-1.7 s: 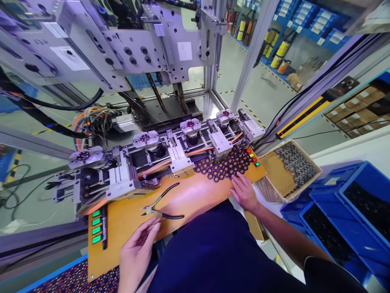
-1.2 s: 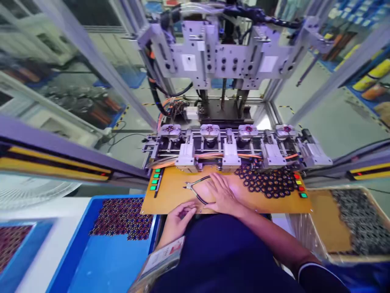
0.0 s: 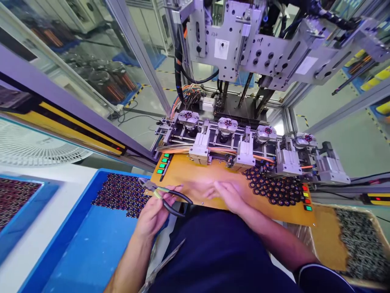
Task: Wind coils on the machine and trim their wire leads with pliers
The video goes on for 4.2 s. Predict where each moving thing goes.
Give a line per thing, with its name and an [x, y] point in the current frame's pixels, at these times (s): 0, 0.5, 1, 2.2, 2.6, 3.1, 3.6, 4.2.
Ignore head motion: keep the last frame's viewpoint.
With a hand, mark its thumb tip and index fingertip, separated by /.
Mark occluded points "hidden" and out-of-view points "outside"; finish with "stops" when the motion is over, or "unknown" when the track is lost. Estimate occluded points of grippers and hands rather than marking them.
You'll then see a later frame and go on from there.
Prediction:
black-handled cutting pliers: [162, 194] [194, 191] [206, 110] [197, 111] [198, 92] [248, 121] [245, 122] [286, 117]
left hand: [164, 199]/[173, 191] [190, 203]/[203, 185] [191, 185]/[194, 186] [193, 183]/[194, 186] stops
right hand: [214, 182]/[204, 193] [205, 192]/[185, 206] [200, 111]/[203, 119] [184, 111]/[186, 113] [192, 96]/[196, 99] [234, 123]/[240, 126] [230, 124]/[238, 123] [270, 123]/[276, 124]

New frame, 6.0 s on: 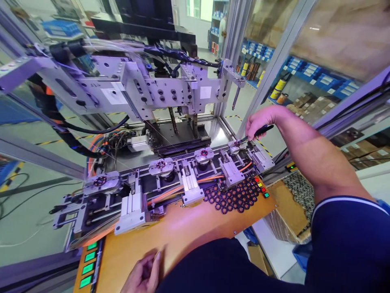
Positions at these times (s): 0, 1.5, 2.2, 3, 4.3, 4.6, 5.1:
black-handled cutting pliers: [252, 135] [191, 228] [189, 223] stops
copper-wound stator coil: [99, 181] [99, 181] [99, 181] [99, 179] [150, 247] stops
copper-wound stator coil: [161, 164] [161, 164] [161, 164] [159, 161] [160, 237] stops
copper-wound stator coil: [205, 153] [205, 153] hidden hidden [203, 154] [203, 153] [186, 172]
copper-wound stator coil: [236, 144] [236, 144] [236, 144] [236, 144] [236, 144] [235, 146] [243, 153]
left hand: [159, 255]/[153, 255] [183, 248]/[184, 240] [74, 222]/[70, 221] [102, 184]/[96, 179] [207, 164]/[207, 156] [208, 160]/[208, 153] [191, 201]/[192, 199]
right hand: [246, 143]/[251, 141] [197, 230]/[192, 230] [167, 171]/[161, 165] [153, 171]/[156, 169] [235, 148]/[237, 145] [234, 149]/[235, 146] [243, 161]/[243, 161]

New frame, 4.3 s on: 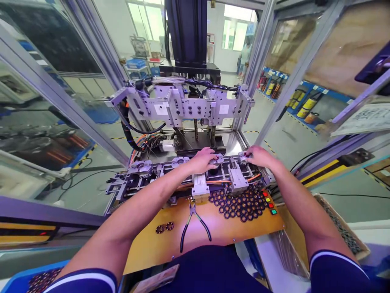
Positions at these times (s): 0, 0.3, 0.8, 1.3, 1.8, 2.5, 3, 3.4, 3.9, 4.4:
copper-wound stator coil: [214, 160] [215, 159] [196, 170] [156, 245] [162, 240] stops
copper-wound stator coil: [246, 155] [244, 156] [246, 160] [180, 239] [170, 227] hidden hidden hidden [164, 231] [164, 231]
bare black stator core: hidden hidden hidden hidden hidden [226, 210] [183, 232] [165, 230] [147, 171] [141, 163]
left hand: [215, 167]/[217, 160] [217, 164]/[218, 158] [196, 186]/[197, 186] [139, 260]/[130, 255] [147, 245]/[141, 237] [175, 233]/[175, 223] [173, 240]/[182, 225] [163, 239]/[163, 224] [147, 235]/[142, 227] [146, 235]/[143, 228]
right hand: [243, 157]/[246, 155] [243, 158]/[244, 157] [245, 166]/[245, 167] [179, 244]/[174, 247] [171, 246]/[166, 249] [223, 219]/[220, 215] [187, 236]/[179, 239] [164, 235]/[160, 238] [144, 177]/[142, 179] [138, 166]/[137, 169]

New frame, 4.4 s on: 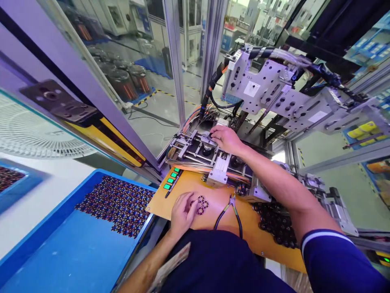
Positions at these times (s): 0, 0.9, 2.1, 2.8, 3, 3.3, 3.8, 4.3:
bare black stator core: hidden hidden [270, 223] [243, 223] [253, 194] [253, 147] [246, 150] [246, 151]
left hand: [196, 201]/[195, 194] [197, 202]/[196, 197] [228, 213]/[230, 203] [242, 230]/[247, 216] [221, 210]/[221, 195] [195, 199]/[191, 189] [196, 200]/[194, 193] [197, 201]/[195, 195]
right hand: [212, 139]/[209, 140] [221, 144]/[212, 142] [266, 230]/[261, 226] [246, 232]/[242, 230] [254, 198]/[249, 198] [256, 152]/[252, 152] [248, 153]/[244, 155] [257, 162]/[245, 157]

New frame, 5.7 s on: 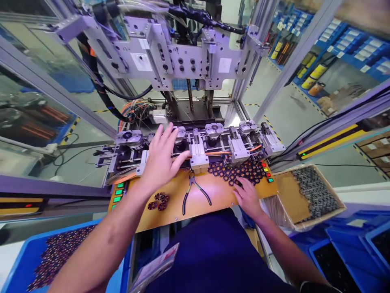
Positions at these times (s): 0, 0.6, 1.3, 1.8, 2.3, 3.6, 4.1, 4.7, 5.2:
bare black stator core: [235, 184] [188, 199] [163, 193] [210, 118] [212, 124] [214, 126] stops
bare black stator core: hidden hidden hidden hidden hidden hidden hidden [242, 182] [231, 191]
left hand: [188, 152]/[180, 129] [191, 209]/[197, 189] [175, 199]/[170, 184] [146, 201]/[131, 190] [145, 201]/[126, 195] [144, 204]/[132, 199] [148, 203]/[137, 197] [129, 213]/[129, 205] [197, 198]/[199, 194]
right hand: [235, 190]/[231, 185] [198, 205]/[192, 206] [172, 196]/[167, 198] [212, 123]/[211, 125] [215, 127]/[213, 129] [231, 127]/[219, 122] [222, 133]/[213, 131] [245, 179]/[239, 172] [232, 193]/[228, 193]

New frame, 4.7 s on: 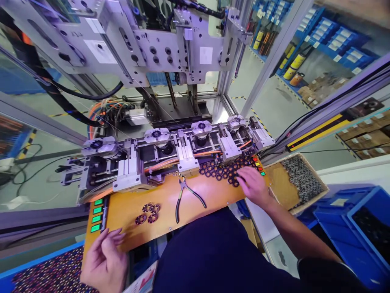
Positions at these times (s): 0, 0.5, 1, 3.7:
copper-wound stator coil: [141, 219] [141, 219] [141, 219] [117, 229]
bare black stator core: [236, 182] [225, 192] [184, 197] [236, 121]
left hand: [111, 236]/[110, 226] [189, 206]/[191, 201] [184, 204]/[186, 191] [125, 225]/[107, 220]
right hand: [238, 178]/[232, 171] [227, 195]/[222, 195] [186, 202]/[183, 203] [269, 166]/[268, 167]

